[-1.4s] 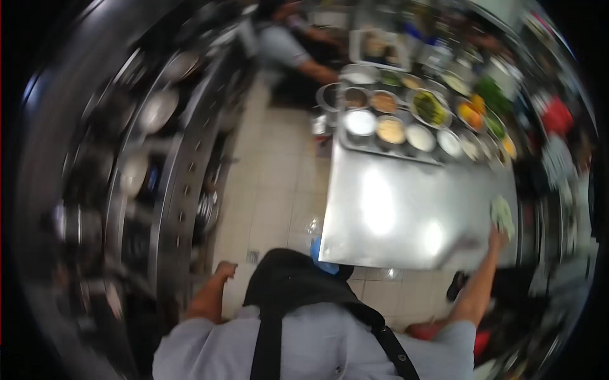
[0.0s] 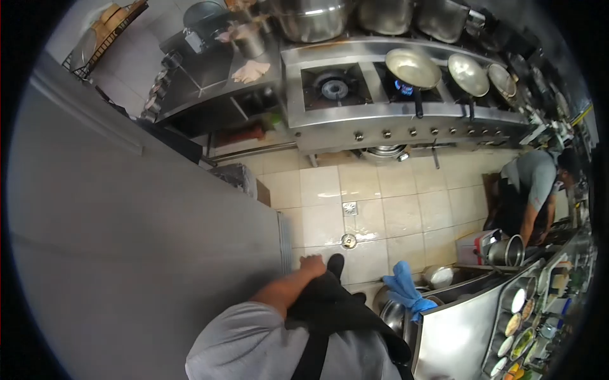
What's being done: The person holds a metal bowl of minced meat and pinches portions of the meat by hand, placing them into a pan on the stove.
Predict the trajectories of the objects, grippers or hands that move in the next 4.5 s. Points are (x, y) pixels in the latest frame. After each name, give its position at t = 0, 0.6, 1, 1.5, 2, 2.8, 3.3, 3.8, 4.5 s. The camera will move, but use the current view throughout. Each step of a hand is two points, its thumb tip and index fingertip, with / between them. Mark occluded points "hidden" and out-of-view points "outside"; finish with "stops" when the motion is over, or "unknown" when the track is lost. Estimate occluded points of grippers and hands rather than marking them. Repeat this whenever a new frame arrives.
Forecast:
metal bowl of minced meat: (247, 38) (247, 38) (247, 38) (247, 38) (251, 35) (340, 85) (362, 92) (352, 81) (348, 72)
left hand: (321, 263)/(319, 259) (315, 208)/(310, 204) (277, 128)/(266, 125) (255, 63)/(244, 61) (239, 40)/(240, 41) (324, 88)/(323, 84) (350, 94)/(351, 93) (335, 80)/(330, 79) (346, 74)/(349, 76)
right hand: (462, 379)/outside (451, 274)/(456, 274) (418, 191)/(424, 188) (402, 174)/(411, 175) (397, 194)/(402, 193) (367, 81)/(370, 78) (353, 91)/(359, 82) (359, 73)/(361, 71) (346, 72)/(350, 66)

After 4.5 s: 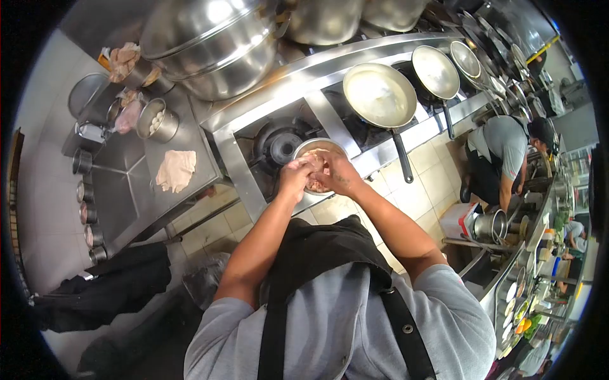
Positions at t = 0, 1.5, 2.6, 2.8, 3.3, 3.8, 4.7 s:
left hand: (311, 159)/(313, 156) (302, 177)/(299, 179) (313, 161)/(316, 153) (325, 162)/(327, 151) (301, 157)/(302, 158) (295, 176)/(292, 180) (302, 178)/(301, 185)
right hand: (316, 168)/(318, 154) (310, 175)/(313, 167) (320, 165)/(320, 145) (323, 174)/(321, 161) (373, 102)/(376, 104) (334, 141)/(340, 139) (305, 174)/(304, 164)

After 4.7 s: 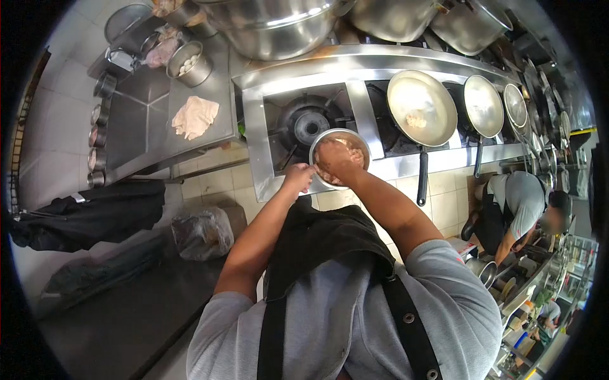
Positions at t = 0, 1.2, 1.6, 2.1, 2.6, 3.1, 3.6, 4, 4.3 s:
left hand: (317, 164)/(314, 171) (318, 166)/(318, 171) (315, 164)/(315, 174) (318, 173)/(314, 183) (337, 145)/(346, 141) (335, 147)/(340, 144) (338, 149)/(339, 149) (329, 152)/(330, 151) (330, 158)/(327, 155)
right hand: (321, 160)/(323, 150) (328, 161)/(334, 157) (339, 157)/(348, 154) (345, 162)/(349, 159) (342, 158)/(340, 149) (345, 160)/(342, 141) (342, 160)/(341, 148) (413, 107)/(413, 105) (410, 104)/(409, 96)

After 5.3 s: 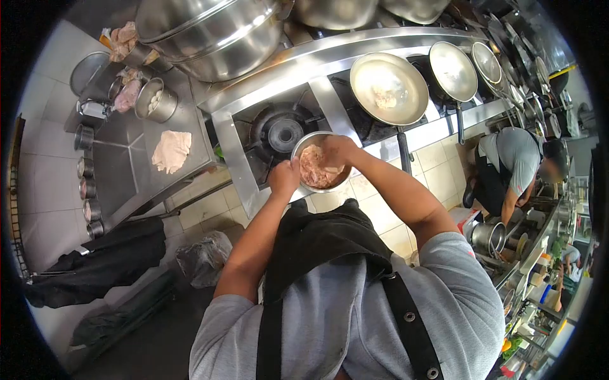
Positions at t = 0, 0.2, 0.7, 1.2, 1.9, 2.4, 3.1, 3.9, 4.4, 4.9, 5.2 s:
left hand: (297, 157)/(291, 167) (303, 153)/(294, 151) (312, 153)/(309, 147) (314, 147)/(314, 146) (306, 155)/(305, 156) (305, 160)/(306, 157) (317, 158)/(313, 152) (309, 154)/(304, 150) (303, 155)/(301, 150) (310, 172)/(308, 168) (309, 159)/(306, 156)
right hand: (324, 161)/(329, 153) (323, 145)/(326, 146) (321, 161)/(324, 152) (324, 159)/(320, 143) (328, 152)/(329, 150) (392, 98)/(390, 102) (318, 167)/(311, 152) (321, 153)/(322, 148) (330, 143)/(329, 136) (410, 100)/(410, 100) (338, 141)/(341, 132)

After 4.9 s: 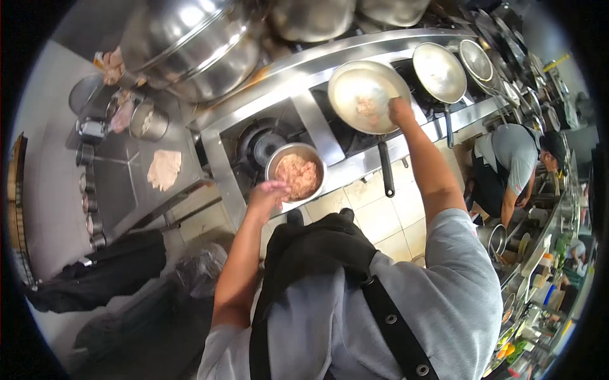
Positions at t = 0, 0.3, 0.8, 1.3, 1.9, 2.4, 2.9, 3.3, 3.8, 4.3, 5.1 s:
left hand: (286, 187)/(285, 183) (286, 174)/(284, 172) (294, 180)/(293, 171) (276, 163)/(290, 161) (298, 174)/(299, 168) (286, 173)/(286, 171) (286, 177)/(282, 176) (287, 171)/(288, 172) (289, 168)/(292, 165) (286, 175)/(287, 172) (286, 177)/(287, 170)
right hand: (392, 106)/(392, 106) (311, 156)/(315, 146) (302, 173)/(302, 169) (282, 170)/(277, 160) (299, 165)/(297, 161) (309, 154)/(306, 152) (358, 101)/(361, 109) (351, 107)/(352, 109) (305, 170)/(289, 149) (298, 165)/(297, 158) (343, 123)/(338, 127)

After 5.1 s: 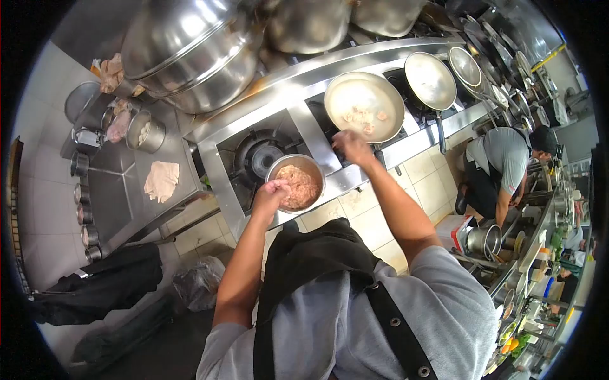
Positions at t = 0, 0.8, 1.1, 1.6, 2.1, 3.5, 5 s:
left hand: (287, 187)/(287, 180) (290, 184)/(289, 173) (289, 189)/(289, 179) (285, 174)/(293, 177) (283, 188)/(284, 187) (271, 180)/(263, 187) (292, 194)/(289, 188)
right hand: (342, 133)/(336, 137) (295, 192)/(290, 175) (298, 191)/(294, 185) (290, 192)/(290, 185) (365, 97)/(368, 100) (295, 194)/(292, 174) (304, 178)/(301, 173)

